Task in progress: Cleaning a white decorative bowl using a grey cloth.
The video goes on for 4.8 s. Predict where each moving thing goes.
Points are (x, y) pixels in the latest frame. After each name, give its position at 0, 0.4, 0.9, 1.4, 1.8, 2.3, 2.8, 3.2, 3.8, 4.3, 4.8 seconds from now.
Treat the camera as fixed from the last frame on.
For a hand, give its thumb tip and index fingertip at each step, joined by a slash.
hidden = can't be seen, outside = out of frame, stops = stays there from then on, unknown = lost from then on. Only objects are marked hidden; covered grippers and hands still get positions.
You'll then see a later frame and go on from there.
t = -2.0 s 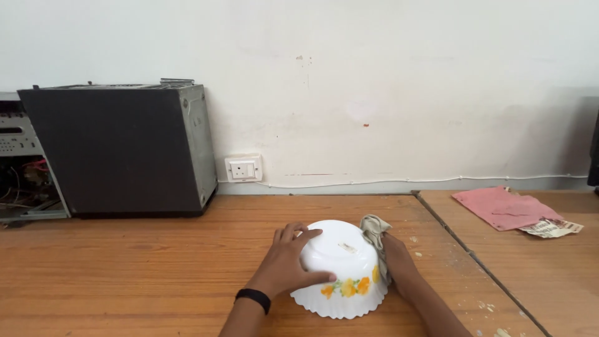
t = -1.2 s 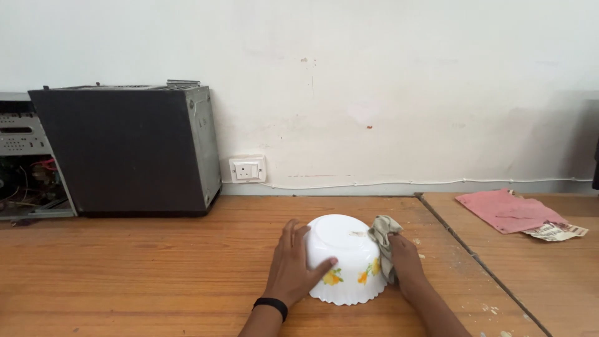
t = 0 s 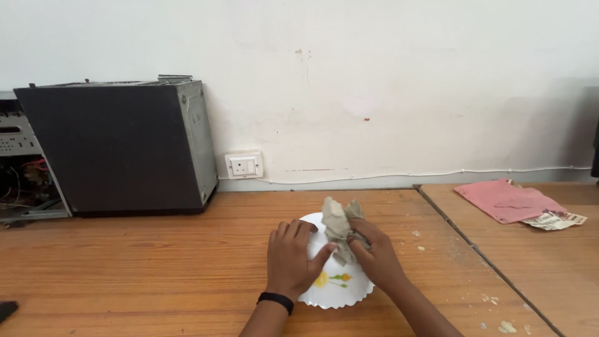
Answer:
white scalloped bowl with yellow flowers: (333, 262) (334, 259) (338, 264) (340, 261) (338, 257) (348, 260) (344, 261) (344, 253) (325, 250) (330, 237) (330, 238)
grey cloth: (341, 227) (362, 224) (372, 235) (355, 217) (360, 216) (386, 223) (384, 224) (391, 221) (372, 223) (394, 211) (393, 232)
left hand: (340, 248)/(312, 229) (344, 262)/(307, 222) (340, 271)/(314, 227) (354, 263)/(300, 209) (344, 279)/(306, 220) (315, 236)/(301, 247) (307, 224)/(308, 232) (295, 216)/(304, 224) (267, 227)/(274, 234) (260, 212)/(287, 220) (259, 223)/(286, 220)
right hand: (354, 238)/(347, 223) (368, 231)/(361, 231) (378, 232)/(372, 242) (366, 231)/(366, 219) (365, 228)/(360, 220) (390, 227)/(382, 234) (387, 226)/(382, 229) (398, 224)/(379, 228) (381, 225)/(369, 224) (398, 221)/(377, 220) (402, 221)/(377, 219)

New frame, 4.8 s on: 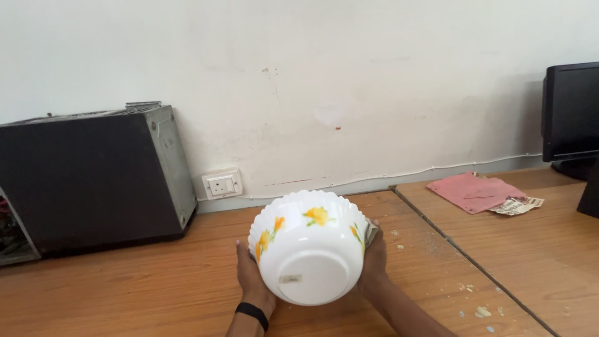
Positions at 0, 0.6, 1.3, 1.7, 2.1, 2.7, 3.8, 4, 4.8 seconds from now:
white scalloped bowl with yellow flowers: (310, 247) (307, 269) (319, 268) (325, 275) (331, 277) (339, 279) (343, 281) (342, 280) (348, 271)
grey cloth: (371, 233) (352, 248) (288, 294) (321, 263) (292, 284) (301, 271) (352, 296) (353, 310) (327, 309)
left hand: (237, 240)/(266, 234) (260, 235)/(279, 234) (267, 247)/(283, 225) (271, 251)/(287, 230) (277, 253)/(292, 236) (283, 254)/(298, 236) (283, 259)/(298, 238) (281, 259)/(296, 240) (279, 253)/(291, 259)
right hand: (377, 222)/(355, 222) (362, 250)/(352, 249) (297, 308)/(307, 314) (324, 274)/(315, 268) (311, 311)/(298, 294) (329, 292)/(317, 295) (340, 299)/(345, 290) (321, 319)/(327, 312) (324, 302)/(318, 301)

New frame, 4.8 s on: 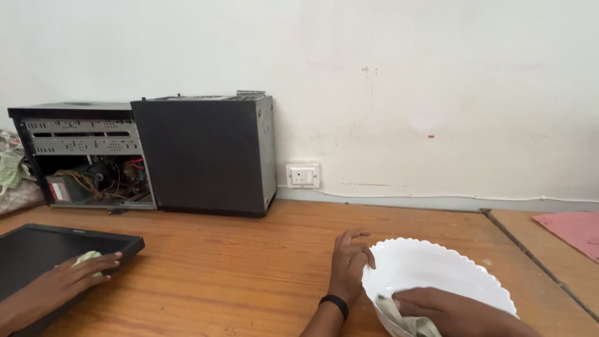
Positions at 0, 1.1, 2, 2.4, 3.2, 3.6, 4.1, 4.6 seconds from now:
white scalloped bowl with yellow flowers: (436, 288) (436, 267) (434, 271) (429, 268) (438, 266) (435, 274) (422, 268) (423, 269)
grey cloth: (406, 321) (446, 305) (457, 302) (459, 313) (446, 303) (454, 309) (446, 302) (453, 301)
left hand: (362, 252)/(372, 261) (445, 304)/(413, 299) (412, 276)/(398, 286) (454, 297)/(434, 304) (111, 265)/(78, 247) (377, 295)/(374, 242) (420, 312)/(393, 295) (439, 322)/(411, 307)
right hand: (405, 313)/(397, 310) (449, 282)/(451, 292) (475, 285)/(469, 299) (461, 291)/(456, 300) (452, 284)/(448, 292) (464, 290)/(466, 305) (459, 290)/(461, 301) (468, 291)/(469, 302)

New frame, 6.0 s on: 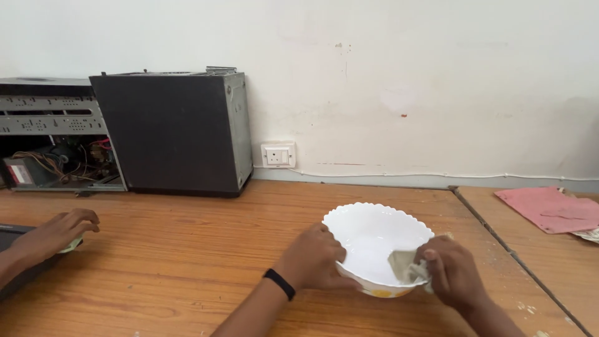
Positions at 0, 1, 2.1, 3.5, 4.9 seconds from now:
white scalloped bowl with yellow flowers: (378, 249) (388, 255) (380, 262) (381, 241) (382, 245)
grey cloth: (411, 266) (438, 244) (441, 303) (435, 270) (438, 272)
left hand: (361, 290)/(336, 268) (394, 287)/(359, 277) (325, 207)/(344, 219) (327, 210)/(343, 221) (350, 207)/(350, 207)
right hand: (427, 249)/(420, 266) (478, 230)/(440, 240) (445, 234)/(421, 246) (430, 217)/(415, 228) (433, 228)/(421, 240)

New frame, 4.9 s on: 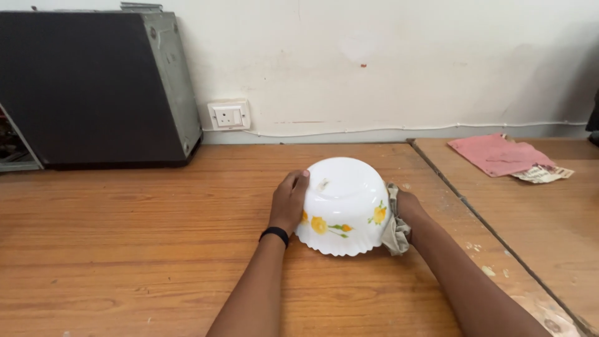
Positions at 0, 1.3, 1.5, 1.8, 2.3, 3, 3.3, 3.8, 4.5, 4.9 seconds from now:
white scalloped bowl with yellow flowers: (342, 207) (342, 215) (339, 218) (337, 220) (343, 214) (347, 226) (343, 230) (319, 200) (326, 211) (317, 222)
grey cloth: (395, 227) (375, 186) (345, 179) (337, 187) (362, 175) (373, 175) (343, 200) (401, 222) (386, 230) (375, 215)
left hand: (306, 172)/(307, 172) (318, 181)/(311, 177) (318, 181)/(313, 177) (317, 183)/(313, 178) (319, 180)/(310, 177) (310, 177)/(317, 182) (300, 174)/(317, 187) (264, 162)/(280, 172) (263, 158)/(280, 179) (251, 166)/(269, 183)
right hand: (390, 186)/(379, 198) (381, 180)/(375, 170) (355, 190)/(347, 176) (330, 199)/(334, 182) (365, 180)/(366, 172) (385, 170)/(378, 190) (346, 242)/(331, 191) (369, 213)/(376, 193) (346, 232)/(366, 176) (359, 200)/(374, 178)

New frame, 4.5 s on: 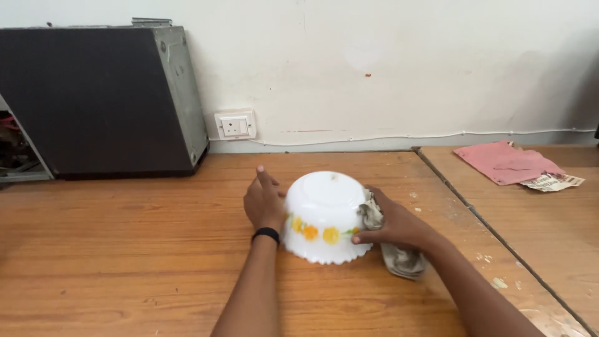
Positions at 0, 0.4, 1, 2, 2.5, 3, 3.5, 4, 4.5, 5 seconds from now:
white scalloped bowl with yellow flowers: (328, 217) (319, 228) (325, 197) (332, 214) (323, 166) (320, 167) (326, 234) (328, 236) (328, 240) (335, 246)
grey cloth: (388, 237) (377, 222) (377, 228) (387, 238) (387, 219) (381, 210) (332, 189) (321, 188) (362, 198) (381, 213)
left hand: (266, 164)/(283, 185) (253, 172)/(271, 189) (273, 165)/(291, 180) (260, 170)/(288, 189) (326, 179)/(311, 151) (348, 179)/(321, 154) (342, 237)/(333, 212) (314, 213)/(292, 180) (280, 196)/(289, 205) (288, 201)/(297, 189)
right hand: (348, 239)/(368, 182) (361, 207)/(377, 185) (343, 234)/(365, 181) (354, 230)/(377, 176) (368, 202)/(389, 186) (388, 194)/(383, 188) (347, 184)/(339, 176) (315, 201)/(310, 188) (366, 194)/(359, 198) (372, 189)/(359, 206)

